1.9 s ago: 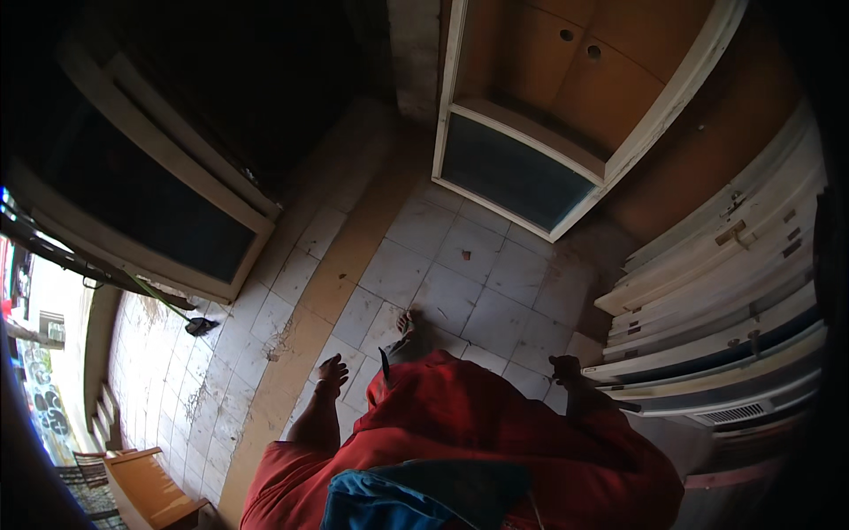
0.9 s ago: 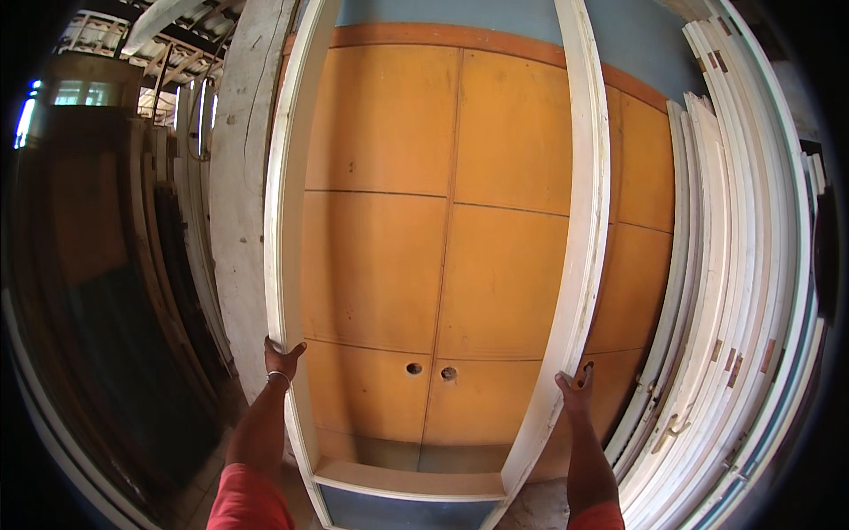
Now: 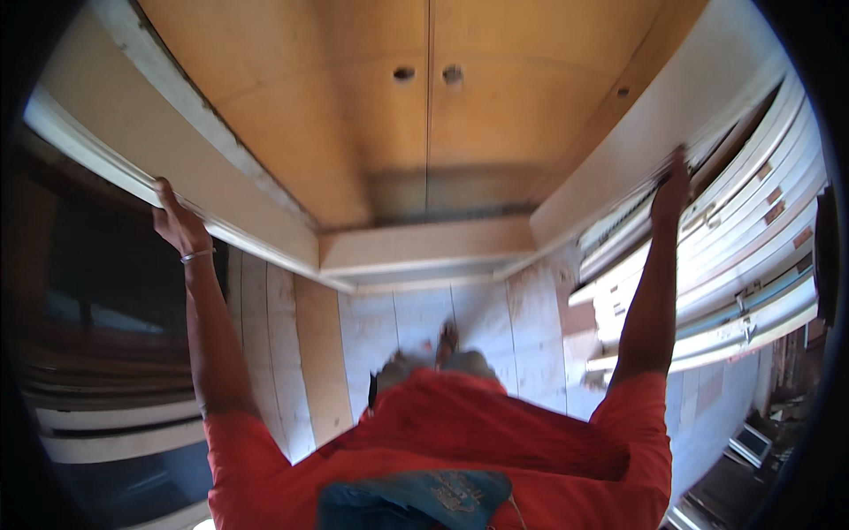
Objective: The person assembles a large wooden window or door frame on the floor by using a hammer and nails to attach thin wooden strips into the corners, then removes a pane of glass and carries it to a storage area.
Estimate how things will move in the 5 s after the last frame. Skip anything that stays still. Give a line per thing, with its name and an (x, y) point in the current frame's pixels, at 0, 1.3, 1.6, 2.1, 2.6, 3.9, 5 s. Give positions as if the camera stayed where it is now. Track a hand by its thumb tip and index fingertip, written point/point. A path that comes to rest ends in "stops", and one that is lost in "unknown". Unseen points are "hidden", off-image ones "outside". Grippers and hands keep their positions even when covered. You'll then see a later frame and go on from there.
white wooden door frame with blue glass pane: (427, 245) (438, 317) (436, 360) (426, 395) (430, 391) (432, 463) (361, 488)
left hand: (161, 180)/(169, 181) (128, 395)/(119, 349) (114, 334)/(115, 291) (147, 210)/(170, 171) (205, 239)/(190, 225) unknown
right hand: (678, 154)/(675, 147) (740, 354)/(734, 310) (696, 488)/(713, 441) outside (679, 467)/(680, 443) outside/(582, 516) outside

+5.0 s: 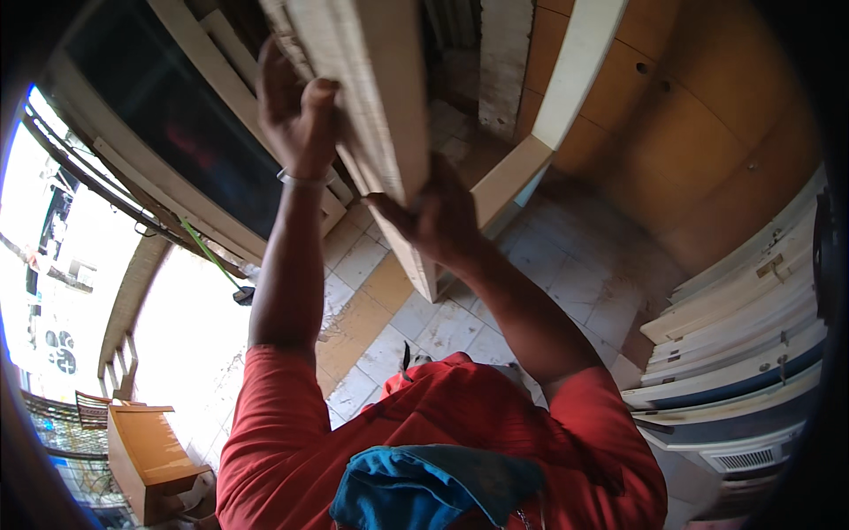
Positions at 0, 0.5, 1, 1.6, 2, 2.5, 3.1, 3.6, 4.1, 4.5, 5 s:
white wooden door frame with blue glass pane: (501, 188) (528, 166) (502, 133) (495, 127) (481, 146) (368, 278) (269, 455) (279, 490) outside outside outside
left hand: (339, 81)/(273, 40) (397, 117)/(307, 128) (358, 146)/(300, 156) (384, 256)/(367, 260) (423, 325)/(368, 319) outside/(264, 499) outside/(181, 523) (161, 502)/(157, 495) unknown
right hand: (378, 203)/(409, 154) (475, 241)/(474, 220) (599, 120)/(592, 128) (585, 56)/(587, 62) (600, 54)/(600, 57) (559, 100)/(563, 100) (428, 233)/(449, 213) (460, 283)/(492, 243) (706, 488)/(722, 379) unknown

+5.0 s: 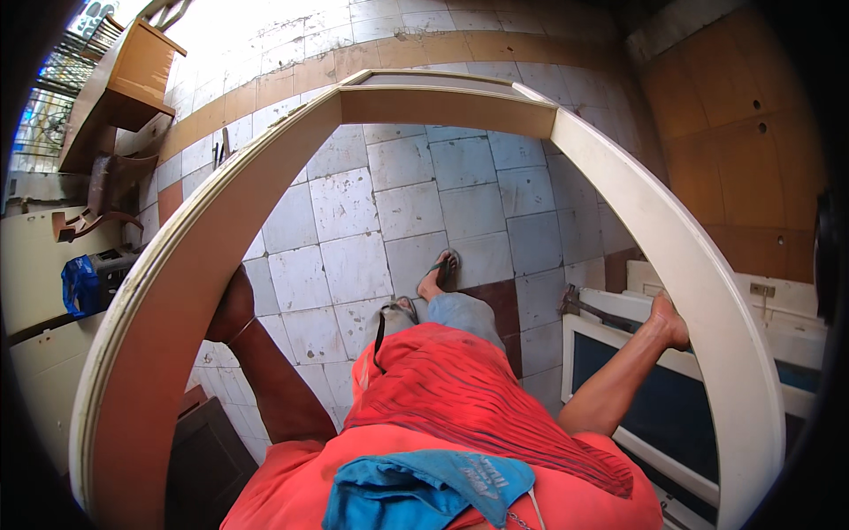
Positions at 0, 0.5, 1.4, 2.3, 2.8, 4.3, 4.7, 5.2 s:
white wooden door frame with blue glass pane: (447, 107) (444, 155) (433, 177) (433, 164) (442, 174) (418, 194) stops
left hand: (176, 287)/(184, 251) (270, 347)/(271, 326) (322, 355)/(319, 344) (326, 334)/(330, 334) (330, 335)/(335, 329) (272, 348)/(278, 348) (215, 302)/(223, 303) (180, 246)/(187, 251)
right hand: (719, 325)/(719, 290) (604, 378)/(609, 358) (514, 375)/(518, 360) unknown

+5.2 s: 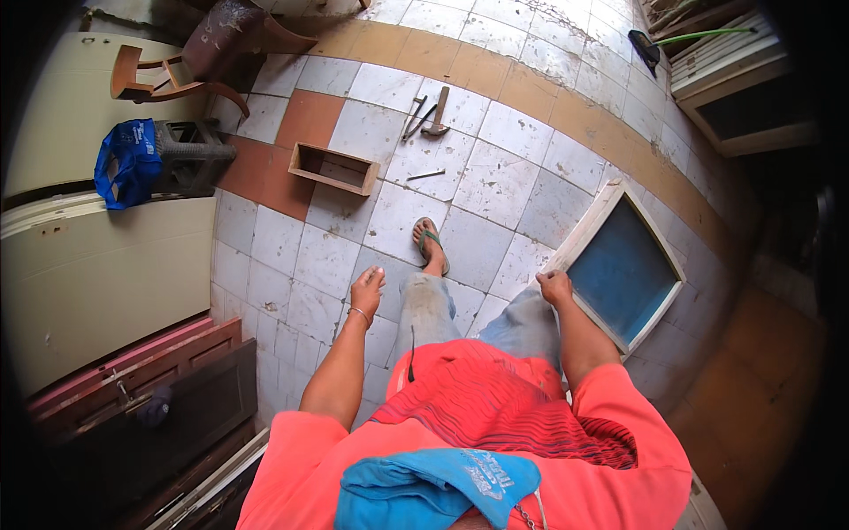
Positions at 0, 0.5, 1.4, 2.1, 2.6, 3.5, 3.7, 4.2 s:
claw hammer with wooden handle: (438, 114) (438, 114) (511, 144) (539, 321) (516, 318) (573, 331) (570, 325) (582, 308)
thin metal chisel: (426, 175) (426, 175) (443, 149) (549, 202) (592, 253) (581, 286) (576, 286) (572, 286)
left hand: (381, 269)/(379, 268) (404, 206)/(401, 199) (433, 153)/(433, 149) (549, 204)/(553, 203) (592, 257)/(591, 257) (581, 287)/(583, 287) (578, 289)/(579, 288) (574, 290)/(574, 291)
right hand: (538, 275)/(547, 280) (471, 173)/(471, 167) (503, 145)/(506, 143) (541, 315)/(539, 324) (520, 311)/(519, 319) (573, 324)/(565, 327) (569, 318)/(562, 321) (579, 303)/(577, 310)

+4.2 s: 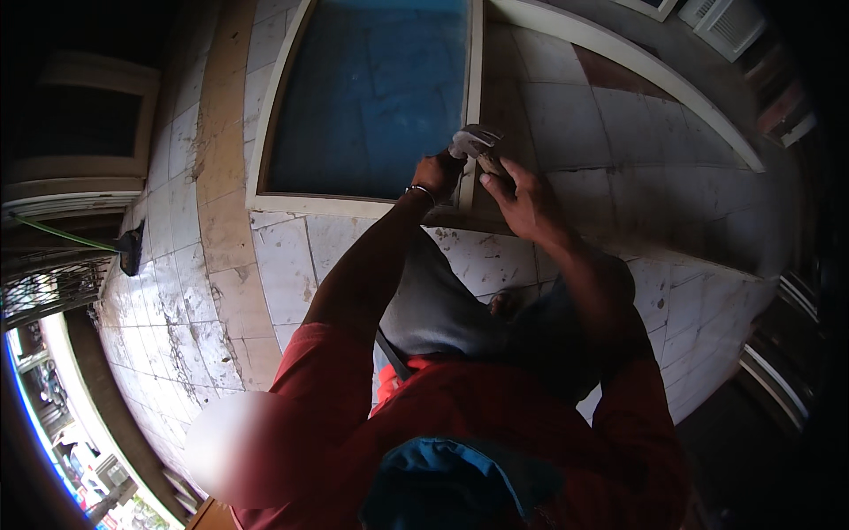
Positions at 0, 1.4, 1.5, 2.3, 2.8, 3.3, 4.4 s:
claw hammer with wooden handle: (494, 166) (543, 192) hidden hidden hidden (537, 191) hidden
thin metal chisel: (454, 162) (469, 159) (469, 159) (487, 175) (494, 178) (502, 153) (560, 130)
long thin wooden strip: (467, 93) (467, 93) (467, 93) (467, 101) (471, 89) (443, 92) (548, 68)
left hand: (460, 159)/(460, 156) (373, 179)/(358, 163) (371, 179)/(353, 162) (372, 176)/(356, 163) (377, 174)/(357, 163) (425, 173)/(418, 171) (548, 149)/(530, 111)
right hand: (487, 177)/(499, 159) (534, 184)/(537, 171) (505, 159)/(508, 151) (486, 173)/(496, 176) (494, 178)/(498, 176) (493, 160)/(498, 167) (563, 142)/(564, 134)

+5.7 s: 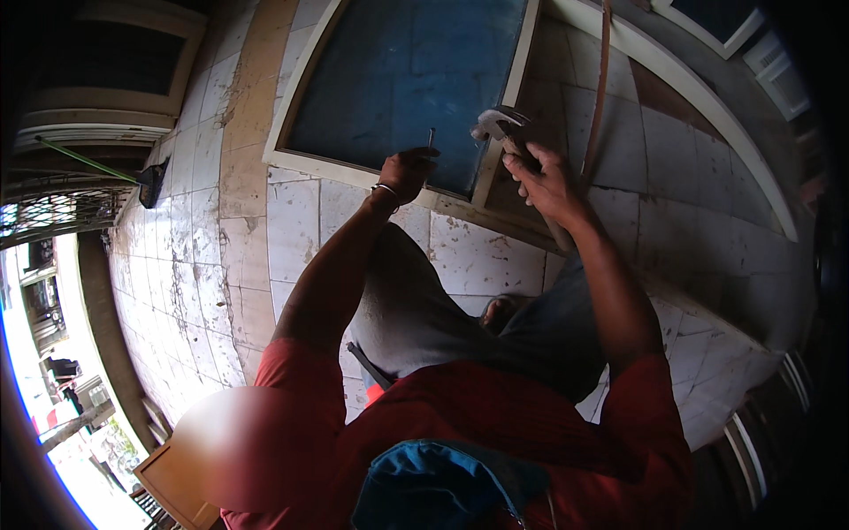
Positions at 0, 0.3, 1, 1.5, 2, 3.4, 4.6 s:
claw hammer with wooden handle: (521, 155) (479, 140) (518, 145) (536, 174) (552, 200) (552, 200) hidden
thin metal chisel: (428, 150) (434, 151) (439, 197) (421, 193) (423, 182) (504, 183) hidden
short thin wooden strip: (371, 170) (371, 170) (371, 170) (371, 170) (371, 170) (373, 166) (585, 53)
left hand: (432, 164)/(432, 155) (434, 168)/(435, 158) (429, 189)/(430, 188) (426, 195)/(427, 186) (422, 182)/(427, 174) (415, 175)/(414, 167) (588, 25)/(585, 27)
right hand: (505, 155)/(515, 157) (465, 138)/(474, 138) (493, 141)/(500, 138) (484, 166)/(497, 151) (433, 192)/(436, 188) (495, 210)/(497, 203) (544, 152)/(558, 148)

